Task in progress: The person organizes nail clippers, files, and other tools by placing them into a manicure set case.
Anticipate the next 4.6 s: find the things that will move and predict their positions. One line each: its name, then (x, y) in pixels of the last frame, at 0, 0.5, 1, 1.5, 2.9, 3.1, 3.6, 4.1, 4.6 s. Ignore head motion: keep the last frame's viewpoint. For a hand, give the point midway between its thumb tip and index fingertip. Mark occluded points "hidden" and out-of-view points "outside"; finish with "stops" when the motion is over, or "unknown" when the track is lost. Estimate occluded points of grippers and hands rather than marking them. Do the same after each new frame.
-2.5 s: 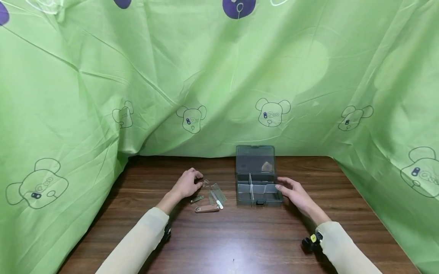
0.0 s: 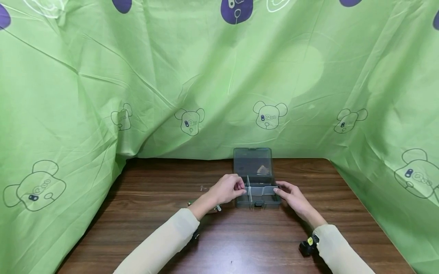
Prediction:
small metal clip: (204, 188) (204, 188) (204, 188) (204, 188) (205, 189) (208, 187) (225, 186) (242, 190) (245, 194)
left hand: (244, 192) (239, 188) (216, 178) (202, 186) (200, 190) (203, 188) (222, 187) (239, 193) (243, 194)

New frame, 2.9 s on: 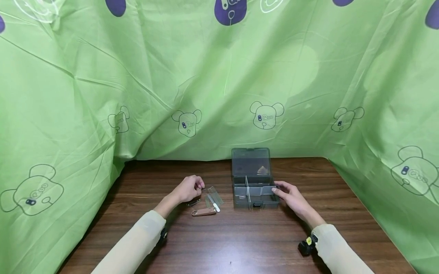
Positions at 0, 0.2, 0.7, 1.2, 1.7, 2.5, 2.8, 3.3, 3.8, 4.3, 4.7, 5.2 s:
small metal clip: (203, 190) (206, 187) (223, 186) (240, 191) (243, 194) (238, 199) stops
slim silvery tool: (216, 195) (216, 195) (216, 195) (216, 195) (216, 195) (216, 195) (216, 195) (215, 198) (214, 197) (216, 194) (220, 183) (238, 179)
left hand: (198, 191) (202, 189) (220, 187) (237, 193) (241, 194) (219, 192) (217, 195) (214, 197) (213, 198) (213, 194) (219, 185) (236, 181)

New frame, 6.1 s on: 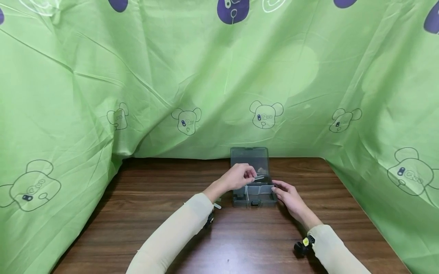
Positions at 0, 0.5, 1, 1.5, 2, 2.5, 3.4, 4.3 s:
slim silvery tool: (258, 177) (266, 179) (267, 181) hidden hidden hidden hidden hidden
left hand: (254, 179) (261, 181) (262, 183) (253, 179) (228, 181) (215, 189) (208, 199) (209, 196)

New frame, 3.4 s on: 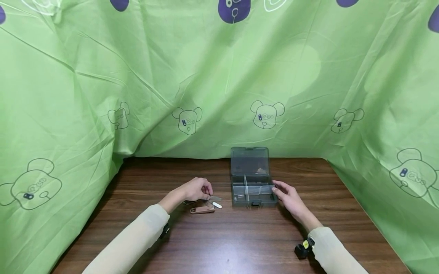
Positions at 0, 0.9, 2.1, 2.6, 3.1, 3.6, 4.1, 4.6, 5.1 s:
slim silvery tool: (215, 198) (217, 196) (233, 181) (246, 177) (255, 177) (262, 177) (264, 177) (265, 180) hidden
left hand: (209, 198) (210, 196) (227, 183) (239, 179) (250, 179) (257, 179) (259, 179) (259, 177) (243, 178)

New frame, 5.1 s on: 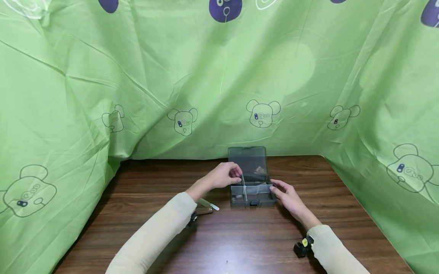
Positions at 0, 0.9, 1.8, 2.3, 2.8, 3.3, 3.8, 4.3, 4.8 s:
white-handled nail file: (213, 206) (213, 206) (213, 205) (213, 206) (214, 203) (226, 193) (235, 189) (244, 183) (257, 175)
left hand: (240, 178) (208, 192) (206, 204) (206, 205) (207, 204) (218, 195) (228, 192) (237, 186) (251, 179)

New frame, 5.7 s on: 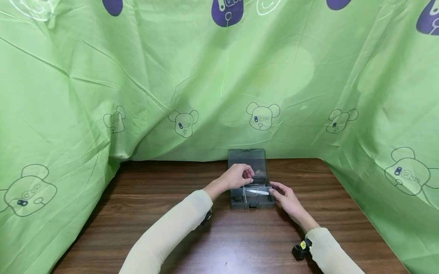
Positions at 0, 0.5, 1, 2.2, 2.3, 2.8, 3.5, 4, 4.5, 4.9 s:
slim silvery tool: hidden hidden (204, 202) (207, 202) (207, 202) (207, 202) (231, 180) (245, 177) (258, 177) (261, 178)
left hand: (252, 179) (229, 184) (209, 191) (201, 203) (201, 202) (202, 201) (228, 183) (239, 180) (251, 179) (255, 182)

